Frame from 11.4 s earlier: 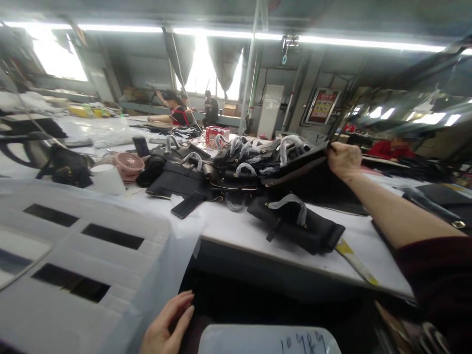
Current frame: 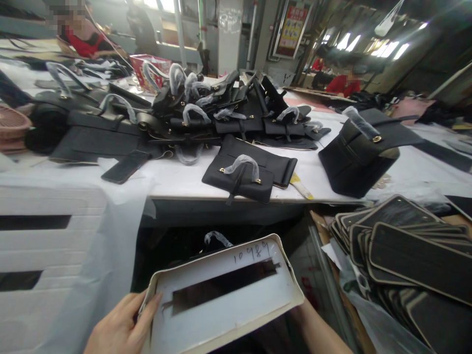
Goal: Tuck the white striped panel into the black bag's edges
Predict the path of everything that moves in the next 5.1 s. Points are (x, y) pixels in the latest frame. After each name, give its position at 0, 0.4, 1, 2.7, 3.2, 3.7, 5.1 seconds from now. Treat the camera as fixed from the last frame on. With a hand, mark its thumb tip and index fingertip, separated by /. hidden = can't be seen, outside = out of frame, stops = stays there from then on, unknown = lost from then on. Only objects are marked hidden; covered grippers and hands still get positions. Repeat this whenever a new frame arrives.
black leather bag: (240, 332) (235, 335) (230, 334) (231, 333) (230, 332) (231, 331) (238, 338)
white slotted bag mold marked 10989: (223, 293) (223, 294) (224, 294) (222, 293) (224, 293) (222, 294) (237, 289)
left hand: (158, 300)/(159, 304) (161, 306)/(153, 301) (151, 303)/(143, 325) unknown

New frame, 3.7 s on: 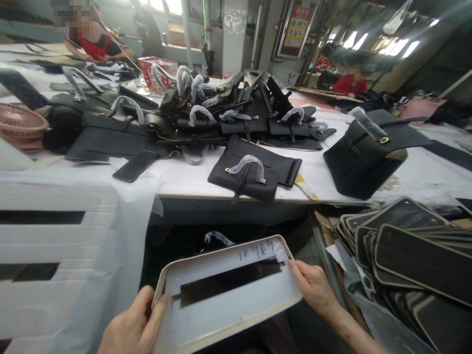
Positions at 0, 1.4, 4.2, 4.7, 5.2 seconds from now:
black leather bag: (237, 325) (244, 332) (247, 324) (246, 325) (244, 329)
white slotted bag mold marked 10989: (229, 289) (243, 285) (240, 295) stops
left hand: (164, 297)/(151, 319) (173, 305)/(158, 303) (279, 243)/(286, 247) stops
right hand: (290, 264)/(300, 283) (284, 266)/(291, 271) unknown

